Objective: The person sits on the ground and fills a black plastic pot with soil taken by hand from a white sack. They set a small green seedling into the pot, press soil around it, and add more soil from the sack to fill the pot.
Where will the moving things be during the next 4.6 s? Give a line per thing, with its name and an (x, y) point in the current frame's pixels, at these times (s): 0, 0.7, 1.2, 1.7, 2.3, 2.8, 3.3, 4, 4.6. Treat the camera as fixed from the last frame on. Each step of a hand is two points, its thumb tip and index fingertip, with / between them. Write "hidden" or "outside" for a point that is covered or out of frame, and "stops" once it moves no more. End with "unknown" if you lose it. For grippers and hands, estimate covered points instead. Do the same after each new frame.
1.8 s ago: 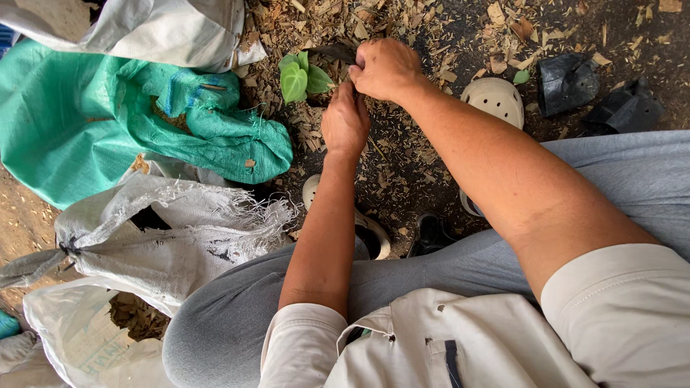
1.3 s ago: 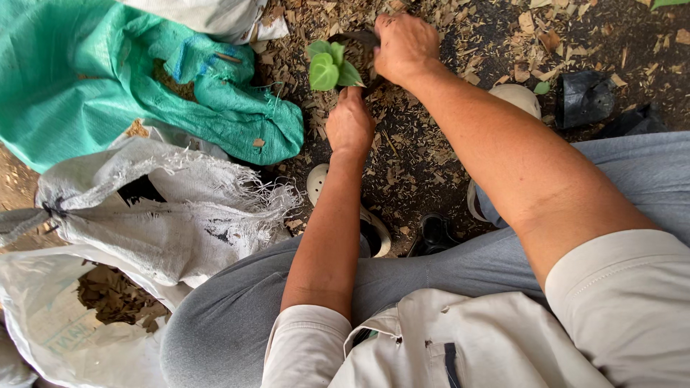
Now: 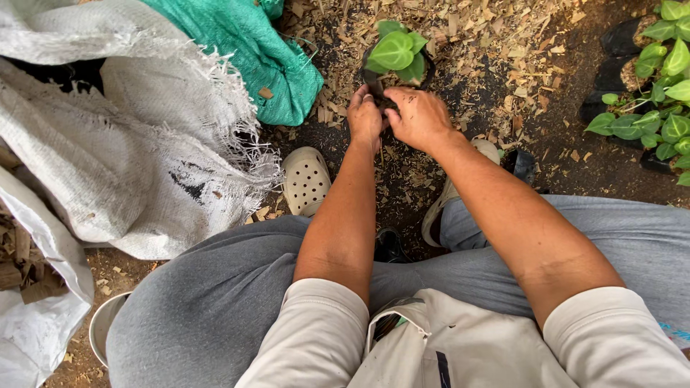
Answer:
green seedling in black plastic pot: (395, 63) (413, 33) (415, 41) (411, 31) (411, 21) (410, 41) (436, 60) (439, 50) (426, 51)
left hand: (368, 87)/(366, 73) (376, 40)/(358, 24) (423, 69)/(366, 45) (415, 65)/(372, 22) (410, 37)/outside (395, 55)/(381, 25) (428, 74)/(421, 42) (441, 73)/(438, 8) (442, 63)/(445, 26)
right hand: (389, 110)/(386, 92) (438, 67)/(434, 51) (426, 72)/(427, 84) outside (482, 23)/(479, 8) (430, 76)/(423, 61) (436, 94)/(448, 67) (452, 71)/(458, 44) (433, 86)/(447, 33)

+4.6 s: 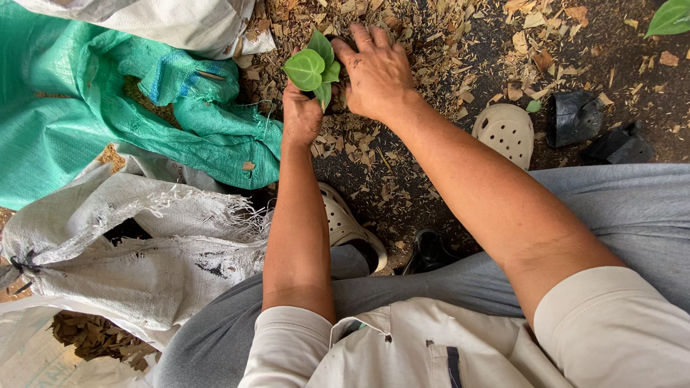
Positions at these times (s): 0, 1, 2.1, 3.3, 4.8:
green seedling in black plastic pot: (318, 73) (314, 72) (334, 72) (302, 84) (312, 73)
left hand: (341, 74)/(327, 39) (326, 77)/(314, 42) (352, 89)/(290, 49) (316, 98)/(305, 66) (305, 95)/(294, 51)
right hand: (354, 91)/(342, 37) (357, 82)/(336, 36) (393, 73)/(391, 35) (290, 66)/(271, 41) (358, 23)/(345, 12)

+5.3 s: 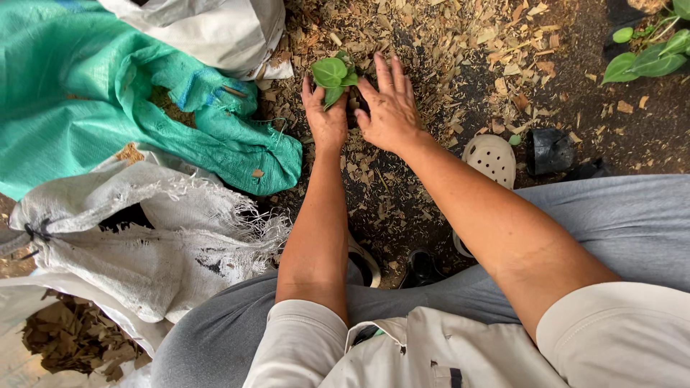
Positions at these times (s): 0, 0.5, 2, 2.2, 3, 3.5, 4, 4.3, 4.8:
green seedling in black plastic pot: (337, 82) (334, 85) (327, 92) (329, 89) (351, 101) (352, 107) (346, 132) (348, 131) (336, 121)
left hand: (351, 80)/(335, 59) (343, 91)/(332, 70) (317, 122)/(327, 131) (318, 120)/(327, 130) (369, 122)/(315, 119) (373, 125)/(340, 113) (340, 144)/(310, 131) (330, 144)/(317, 130) (321, 128)/(308, 99)
right hand: (359, 115)/(359, 78) (352, 119)/(362, 74) (322, 120)/(322, 60) (326, 120)/(324, 54) (372, 127)/(376, 140) (379, 131)/(384, 134) (380, 132)/(386, 122) (374, 149)/(376, 121) (344, 157)/(358, 98)

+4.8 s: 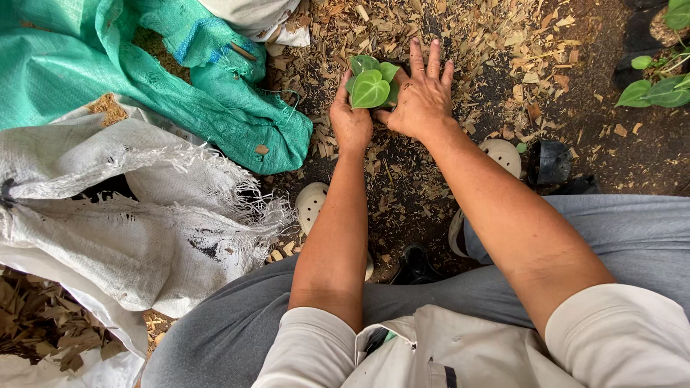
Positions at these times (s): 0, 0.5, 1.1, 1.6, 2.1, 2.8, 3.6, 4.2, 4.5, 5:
green seedling in black plastic pot: (373, 85) (375, 86) (373, 89) (374, 83) (376, 95) (369, 104) (372, 97) stops
left hand: (359, 90)/(350, 60) (354, 104)/(356, 116) (351, 101)/(354, 113) (350, 101)/(355, 112) (373, 116)/(347, 122) (374, 123)/(342, 112) (367, 122)/(376, 130) (362, 119)/(367, 134) (362, 120)/(369, 129) (374, 125)/(376, 139)
right hand: (375, 120)/(394, 67) (371, 117)/(396, 79) (368, 120)/(393, 72) (364, 115)/(389, 67) (398, 120)/(401, 81) (408, 122)/(403, 122) (400, 136)/(395, 137) (385, 144)/(376, 131) (392, 146)/(381, 137) (397, 140)/(386, 129)

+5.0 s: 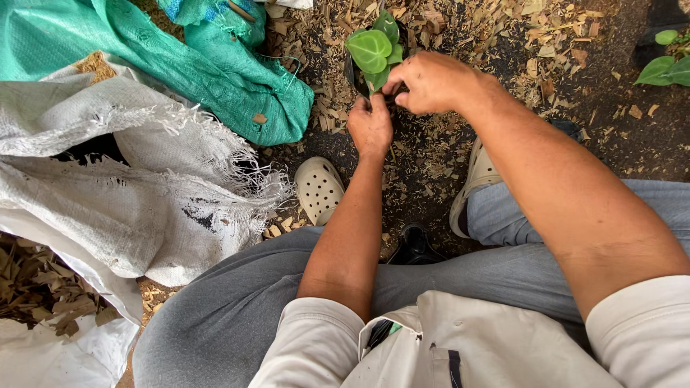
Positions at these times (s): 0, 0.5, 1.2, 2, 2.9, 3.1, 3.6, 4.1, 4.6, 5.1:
green seedling in black plastic pot: (375, 58) (385, 57) (385, 57) (386, 55) (389, 57) (392, 54) (376, 47) (376, 43) (377, 41) (376, 50)
left hand: (375, 90)/(377, 106) (369, 83)/(376, 90) (397, 85)/(340, 82) (384, 91)/(393, 84) (408, 76)/(334, 61) (394, 74)/(331, 47) (385, 62)/(326, 41) (384, 54)/(325, 36) (381, 50)/(322, 31) (387, 53)/(334, 18)
right hand: (399, 105)/(387, 93) (408, 110)/(407, 107) (419, 88)/(406, 81) (412, 105)/(415, 104) (423, 87)/(424, 70) (431, 78)/(423, 56) (422, 87)/(413, 83) (410, 87)/(409, 86) (424, 76)/(416, 62) (414, 82)/(416, 84)

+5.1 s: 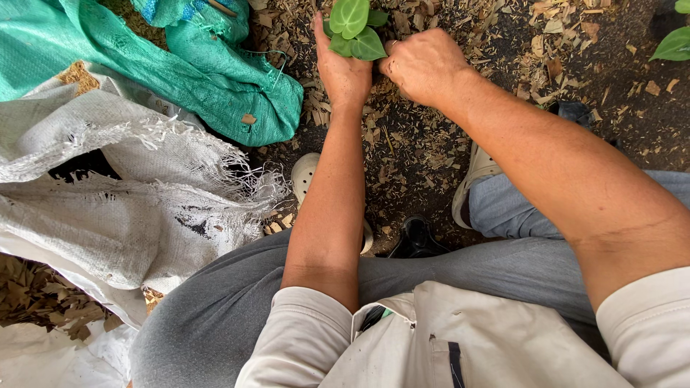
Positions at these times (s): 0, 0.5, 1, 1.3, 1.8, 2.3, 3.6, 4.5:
green seedling in black plastic pot: (359, 38) (364, 41) (362, 44) (360, 41) (360, 27) (364, 32) (381, 60) (386, 80)
left hand: (371, 40)/(313, 7) (372, 43)/(314, 2) (371, 47)/(311, 17) (367, 51)/(312, 19) (371, 35)/(317, 5) (368, 32)/(318, 15) (380, 77)/(339, 54) (384, 118)/(388, 103)
right hand: (402, 70)/(404, 71) (410, 78)/(405, 74) (403, 83)/(398, 84) (406, 63)/(396, 57) (415, 39)/outside (439, 56)/(418, 42) (423, 96)/(402, 88) (426, 103)/(421, 102)

